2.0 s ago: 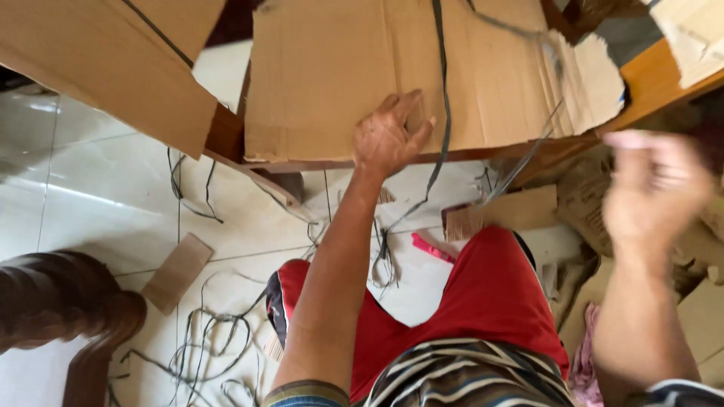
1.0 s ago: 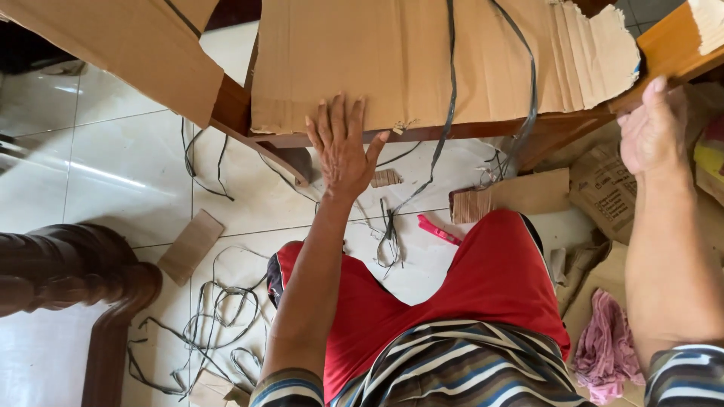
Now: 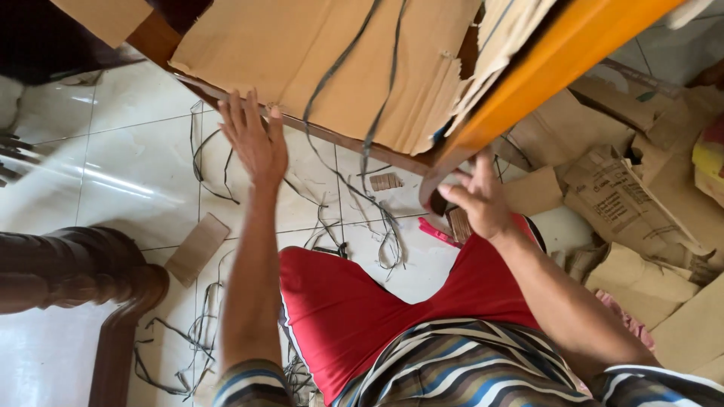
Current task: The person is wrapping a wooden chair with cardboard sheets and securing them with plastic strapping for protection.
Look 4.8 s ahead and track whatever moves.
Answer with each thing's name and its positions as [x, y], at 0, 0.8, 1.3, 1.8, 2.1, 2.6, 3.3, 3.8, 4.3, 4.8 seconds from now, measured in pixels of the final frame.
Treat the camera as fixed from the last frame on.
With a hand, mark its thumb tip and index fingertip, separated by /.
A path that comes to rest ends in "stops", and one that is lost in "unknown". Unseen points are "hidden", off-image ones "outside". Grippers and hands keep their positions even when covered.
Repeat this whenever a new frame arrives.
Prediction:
wooden chair wrapped in cardboard: [339, 113] [297, 116] [305, 128] [320, 100] [311, 112] [282, 129] [270, 154] [272, 156] [257, 179] [255, 186]
large flat cardboard sheet: [328, 62] [198, 94] stops
long dark plastic strap: [311, 104] [311, 104] [311, 104] [311, 104] [359, 61] [426, 1] [434, 0] [413, 25] [442, 68] [451, 108]
left hand: [280, 113]/[258, 91] [352, 193]/[314, 192] [358, 203]/[321, 174] [357, 206]/[320, 193] [307, 225]/[289, 237] [292, 267]/[231, 231] [301, 269]/[278, 211] [312, 266]/[293, 221] [275, 308]/[236, 318] [259, 332]/[202, 356]
right hand: [437, 193]/[463, 137] [364, 256]/[360, 192] [374, 220]/[375, 169] [376, 193]/[362, 188] [425, 128]/[420, 135] outside outside outside [477, 39]/[464, 31] [469, 106]/[460, 107]

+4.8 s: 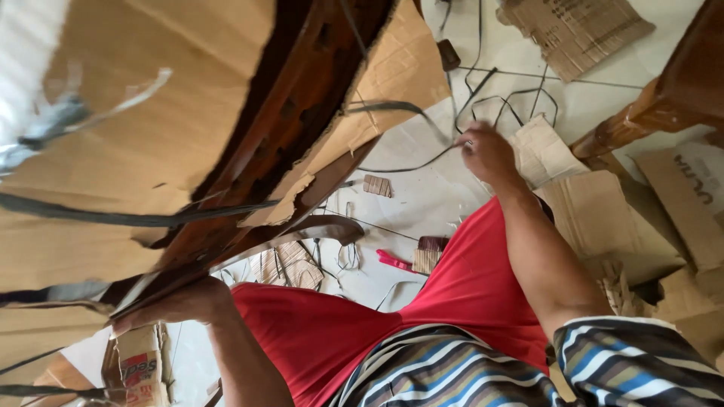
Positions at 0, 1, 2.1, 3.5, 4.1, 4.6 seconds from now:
wooden chair wrapped in cardboard: [232, 158] [224, 162] [199, 186] [255, 177] [319, 151] [317, 144]
large flat cardboard sheet: [5, 208] [5, 208] [5, 208] [5, 208] [233, 140] [270, 109]
long dark plastic strap: [441, 147] [421, 165] [346, 195] [204, 152] [242, 150] [240, 129]
left hand: [131, 324]/[105, 315] [138, 315]/[105, 319] [215, 246]/[207, 245] [244, 231]/[236, 203] [265, 159]/[261, 136] [255, 140]/[253, 142]
right hand: [468, 148]/[458, 146] [436, 162]/[443, 169] [332, 206]/[330, 195] [344, 269]/[349, 285] [409, 218]/[421, 248] [412, 217]/[419, 241]

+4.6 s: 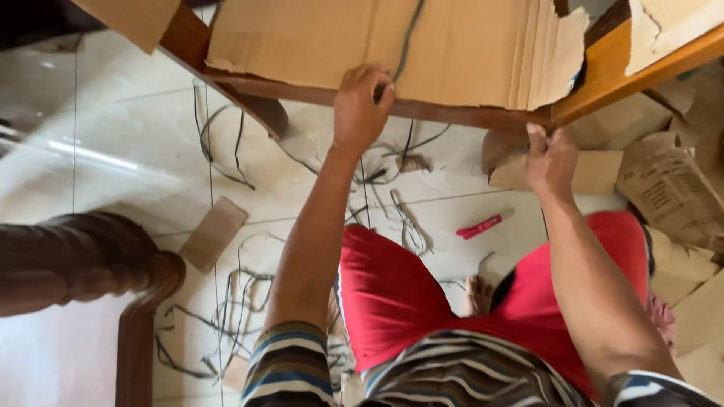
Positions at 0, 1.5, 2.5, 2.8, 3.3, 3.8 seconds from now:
wooden chair wrapped in cardboard: [407, 104] [392, 107] stops
long dark plastic strap: [404, 57] [381, 65] [385, 72] [357, 85] [343, 103] [348, 103]
left hand: [389, 88]/[389, 88] [378, 80]/[379, 83] [369, 89]/[371, 90] [349, 104]/[348, 103] [347, 131]/[349, 137] [342, 135]/[351, 141]
right hand: [534, 127]/[544, 150] [422, 180]/[421, 177] [363, 182]/[361, 182] [346, 191]/[335, 190] [326, 196]/[317, 198] [341, 184]/[334, 180]

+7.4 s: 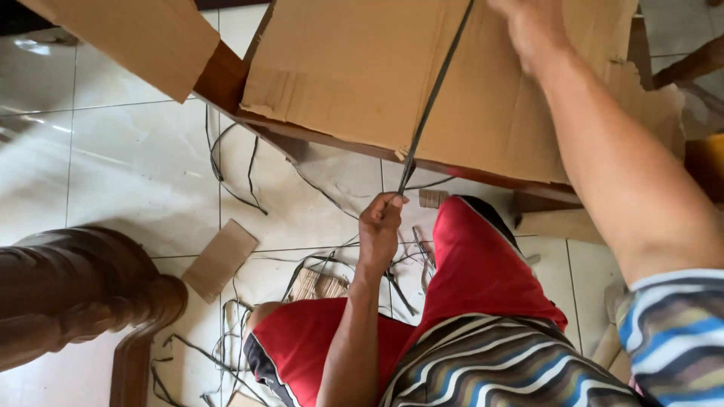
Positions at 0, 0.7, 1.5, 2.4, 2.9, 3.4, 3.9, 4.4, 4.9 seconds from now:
large flat cardboard sheet: [441, 79] [457, 89] [492, 119] stops
long dark plastic strap: [412, 153] [433, 165] [467, 167] [471, 182] [464, 187] [452, 188] [452, 188] [447, 190] [452, 181]
left hand: [398, 202]/[406, 203] [424, 214]/[435, 216] [466, 212]/[471, 217] [446, 252]/[438, 257] [462, 196]/[471, 201] [439, 193]/[446, 197] [424, 206]/[435, 212] [414, 250]/[424, 256] [428, 270]/[434, 274]
right hand: [480, 16]/outside [569, 159]/[590, 123] [601, 154]/[596, 156] [463, 202]/[453, 209] [456, 218]/[447, 226] [437, 251]/[429, 255] [427, 270]/[425, 277] [433, 230]/[424, 232] [437, 213]/[424, 226]

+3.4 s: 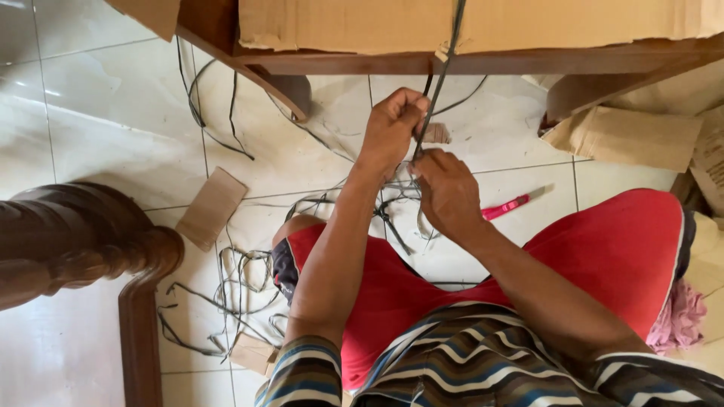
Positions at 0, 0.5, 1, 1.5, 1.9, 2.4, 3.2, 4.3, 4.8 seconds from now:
long dark plastic strap: [436, 96] [434, 94] [428, 96] [433, 83] [434, 83] [431, 73] [436, 71] [438, 78] [437, 66]
left hand: [422, 104]/[429, 108] [404, 117]/[416, 124] [394, 167]/[406, 173] [407, 185]/[416, 192] [423, 103]/[434, 98] [411, 103]/[425, 102] [416, 141]/[431, 147] [396, 106]/[399, 97] [406, 164]/[419, 158]
right hand: [421, 171]/[413, 175] [410, 190]/[408, 198] [416, 146]/[406, 151] [419, 125]/[406, 142] [418, 143]/[408, 158] [410, 167]/[404, 169] [428, 98]/[419, 104] [426, 118]/[416, 128] [430, 75]/[409, 90]

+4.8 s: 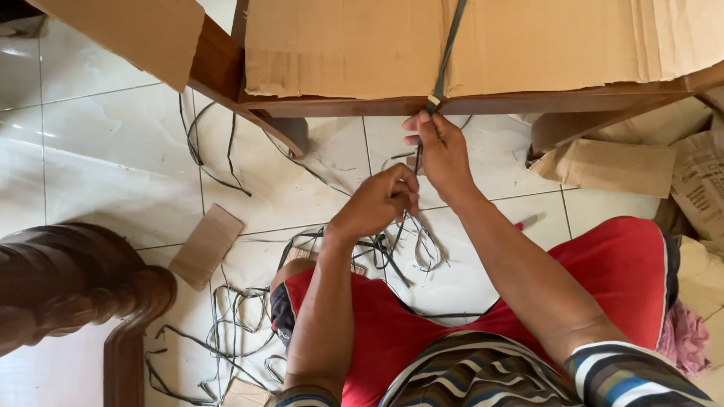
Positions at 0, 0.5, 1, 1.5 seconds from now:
left hand: [407, 199]/[419, 192] [406, 148]/[410, 153] [424, 146]/[432, 127] [422, 136]/[429, 145]
right hand: [426, 115]/[406, 128] [427, 137]/[412, 157] [413, 178]/[407, 193] [450, 157]/[456, 140]

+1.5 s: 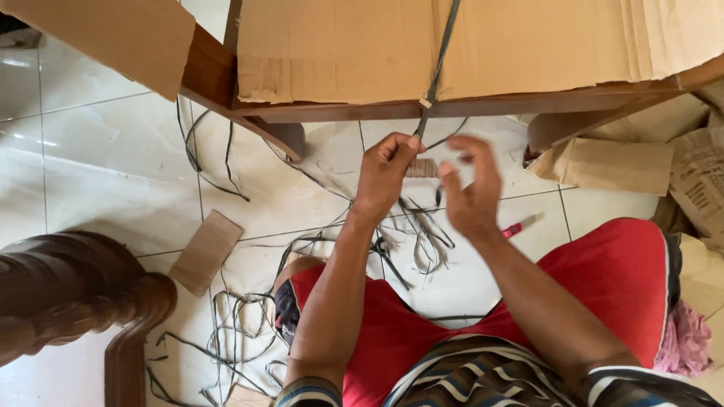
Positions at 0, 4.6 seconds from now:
left hand: [414, 139]/[422, 148] [415, 203]/[417, 209]

